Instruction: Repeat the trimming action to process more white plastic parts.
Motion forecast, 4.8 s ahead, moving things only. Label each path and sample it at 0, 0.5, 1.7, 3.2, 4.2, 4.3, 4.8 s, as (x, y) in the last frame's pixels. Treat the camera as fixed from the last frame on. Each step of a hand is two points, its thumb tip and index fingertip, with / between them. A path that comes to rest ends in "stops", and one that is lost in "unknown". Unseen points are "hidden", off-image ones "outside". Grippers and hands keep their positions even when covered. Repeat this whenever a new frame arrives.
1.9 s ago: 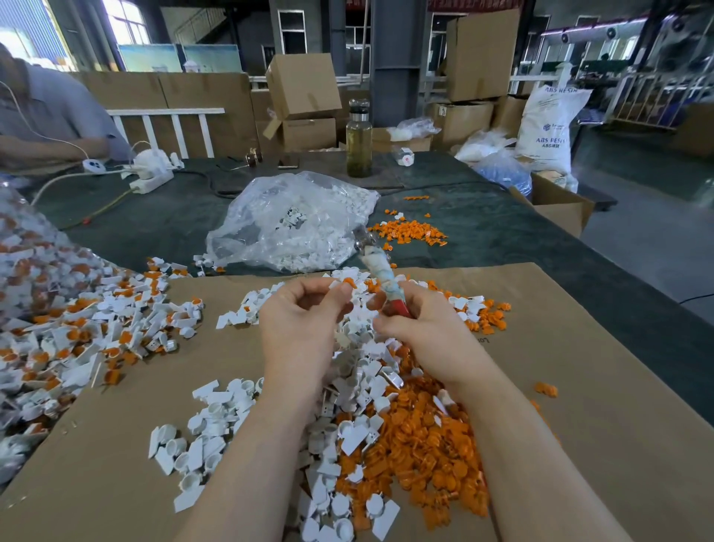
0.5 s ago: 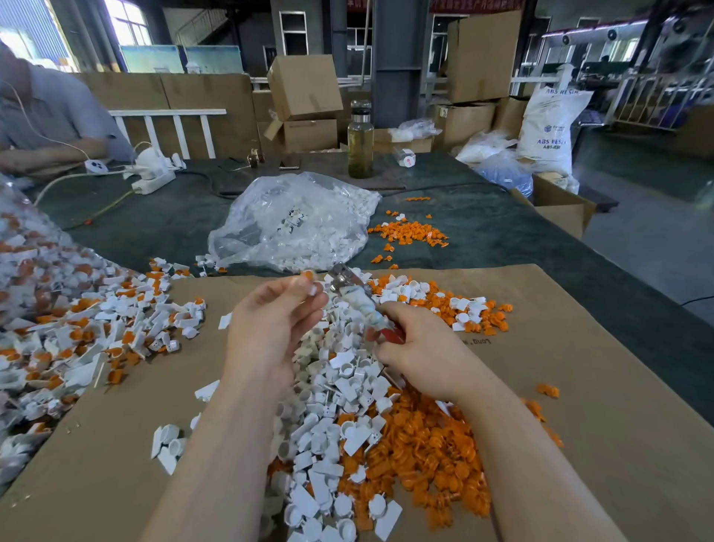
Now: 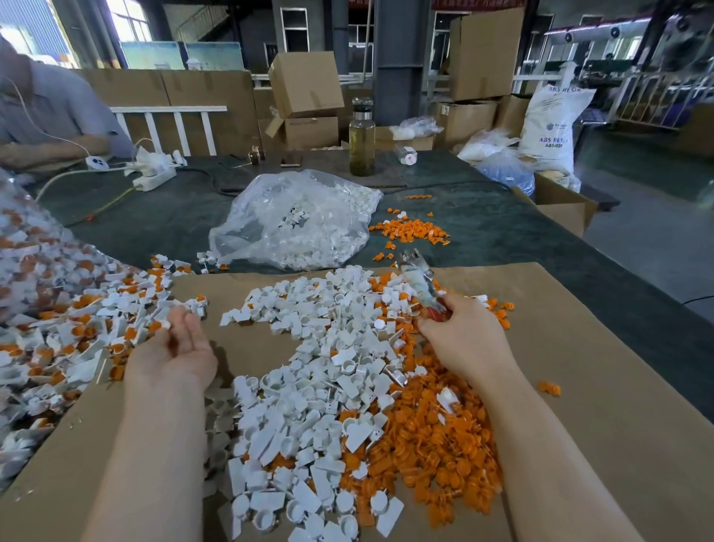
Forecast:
pliers with taped red handles: (423, 289) (404, 315) (399, 261) (393, 261) (389, 287) (390, 272) (384, 272)
white plastic part: hidden hidden (349, 301) (368, 294) (342, 287) (355, 293) (365, 298)
orange plastic insert: hidden hidden (375, 290) (374, 287) (350, 284) (362, 292) (373, 297)
right hand: (425, 315)/(427, 323) (407, 340)/(421, 348) (378, 288)/(381, 294) (375, 288)/(384, 291) (375, 322)/(380, 321) (375, 302)/(380, 307) (371, 296)/(375, 293)

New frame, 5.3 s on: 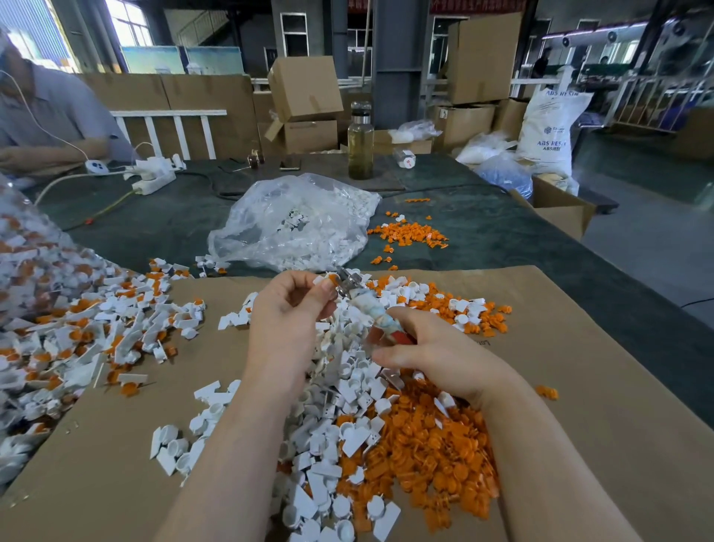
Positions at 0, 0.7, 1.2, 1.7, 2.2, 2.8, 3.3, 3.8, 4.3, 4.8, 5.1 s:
pliers with taped red handles: (374, 310) (367, 313) (411, 291) (403, 316) (389, 332) (408, 280) (424, 263) (419, 260) (410, 262) (406, 265) (396, 267)
white plastic part: hidden hidden hidden hidden hidden (332, 304) (352, 291) (358, 291) (366, 292) stops
right hand: (365, 352)/(363, 333) (382, 357)/(369, 356) (410, 316)/(422, 331) (416, 353)/(423, 353) (406, 355)/(414, 353) (398, 309)/(403, 317) (393, 291)/(395, 289) (388, 290)/(389, 287) (382, 283)/(391, 288) (380, 284)/(391, 285) (377, 289)/(385, 284)

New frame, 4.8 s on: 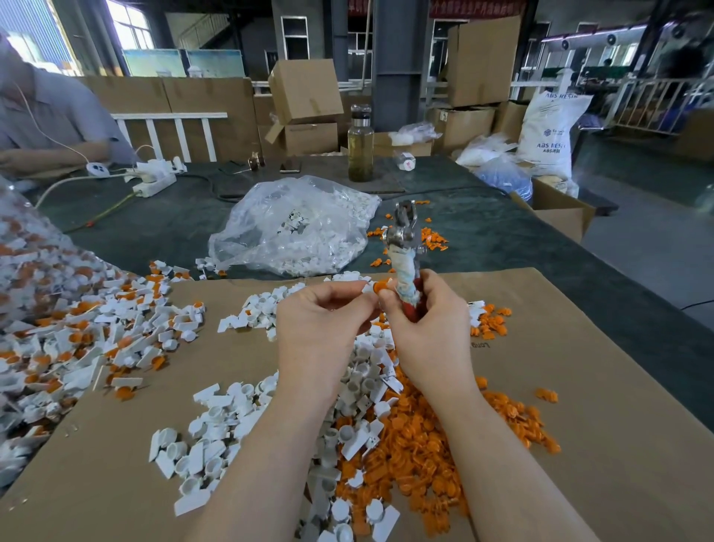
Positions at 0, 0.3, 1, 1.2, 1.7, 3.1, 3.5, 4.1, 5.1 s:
pliers with taped red handles: (405, 268) (395, 270) (394, 294) (384, 308) (378, 313) (399, 320) (389, 336) (394, 281) (403, 269)
white plastic part: (368, 288) (366, 290) (342, 287) (333, 282) (328, 284) hidden hidden hidden hidden
orange plastic insert: (380, 286) (376, 288) (353, 283) (343, 279) (338, 282) hidden hidden hidden hidden
white plastic part: hidden hidden hidden hidden hidden hidden hidden (323, 308) (370, 289)
orange plastic insert: hidden hidden hidden hidden hidden hidden hidden (382, 314) (380, 286)
left hand: (375, 293)/(370, 286) (374, 291)/(371, 286) (346, 286)/(345, 283) (336, 281)/(336, 278) (332, 286)/(331, 280) unknown
right hand: (379, 287)/(390, 288) (376, 292)/(384, 287) (381, 334)/(389, 330) (377, 350)/(375, 334) (384, 354)/(373, 354) (411, 343)/(416, 343) (410, 357)/(411, 355) (384, 310)/(389, 315) (381, 287)/(389, 289)

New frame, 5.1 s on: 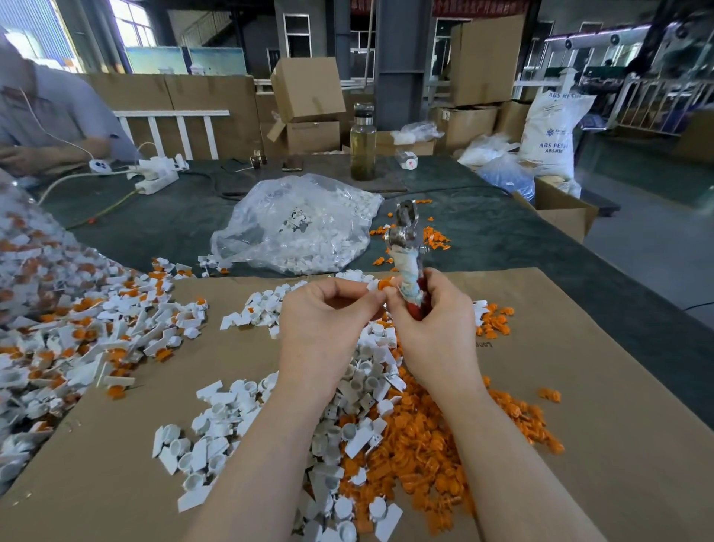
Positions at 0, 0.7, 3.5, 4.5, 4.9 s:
pliers with taped red handles: (407, 267) (396, 268) (391, 324) (403, 302) (409, 280)
white plastic part: hidden hidden hidden (320, 327) (338, 303)
left hand: (383, 292)/(375, 294) (372, 289)/(367, 296) (209, 289)/(215, 284) (333, 334)/(331, 326) (345, 310)/(350, 295)
right hand: (385, 285)/(393, 287) (379, 292)/(385, 295) (410, 345)/(407, 343) (406, 326)/(415, 329) (389, 308)/(395, 303)

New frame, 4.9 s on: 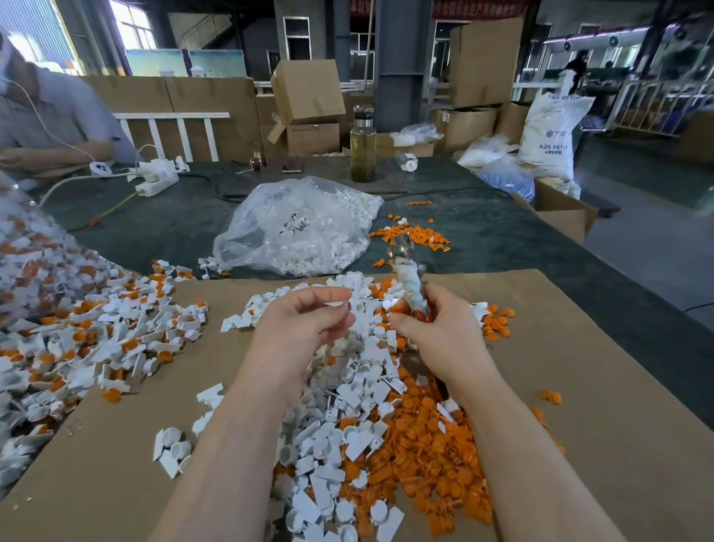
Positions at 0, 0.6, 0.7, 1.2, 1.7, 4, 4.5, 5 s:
pliers with taped red handles: (409, 282) (423, 268) (425, 269) (419, 271) (415, 274) (378, 312) (424, 295) (404, 311)
white plastic part: (338, 305) (349, 288) (353, 285) (370, 286) (375, 284) (327, 292) hidden hidden
orange plastic insert: hidden (385, 289) (384, 289) (383, 285) (386, 283) (322, 280) hidden hidden
left hand: (346, 312)/(351, 298) (361, 296)/(352, 279) (361, 294)/(356, 276) (379, 294)/(367, 286) (384, 291)/(386, 281) (320, 288)/(322, 288) unknown
right hand: (389, 310)/(395, 305) (386, 288)/(394, 291) (390, 286)/(391, 288) (388, 283)/(392, 282) (387, 282)/(396, 286) (371, 343)/(379, 343) (419, 320)/(430, 333) (418, 333)/(415, 330)

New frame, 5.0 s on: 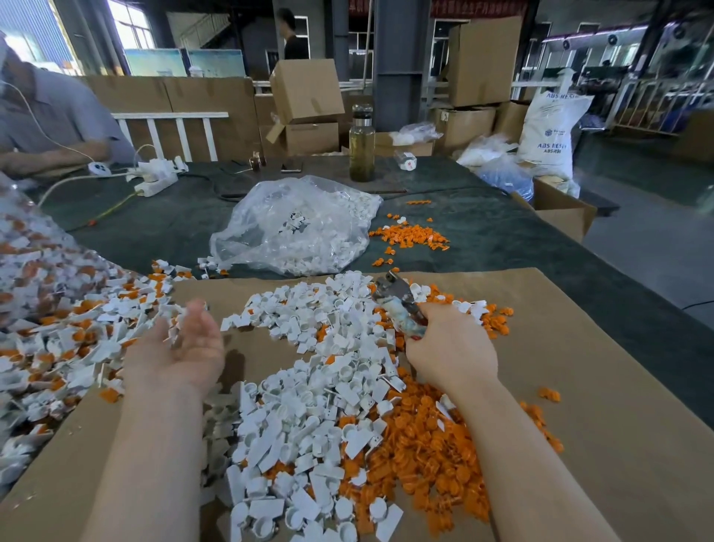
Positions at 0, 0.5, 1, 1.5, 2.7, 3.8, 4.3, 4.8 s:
pliers with taped red handles: (403, 310) (389, 321) (400, 309) (406, 278) (415, 274) (405, 275) (398, 285) (391, 306)
white plastic part: hidden hidden (340, 331) (366, 303) (368, 303) (377, 298) (360, 293) (345, 282)
orange plastic insert: hidden hidden hidden hidden (385, 292) (384, 291) (370, 291) (356, 280)
left hand: (166, 314)/(191, 310) (335, 326)/(351, 311) (345, 326)/(340, 333) (375, 310)/(368, 316) (367, 304)/(363, 304) (381, 295)/(385, 297) (362, 290)/(361, 295) (351, 283)/(351, 285)
right hand: (417, 332)/(414, 329) (408, 344)/(411, 341) (402, 330)/(411, 332) (378, 297)/(386, 299) (387, 295)/(392, 292) (384, 290)/(395, 295) (386, 314)/(384, 306) (380, 347)/(376, 335)

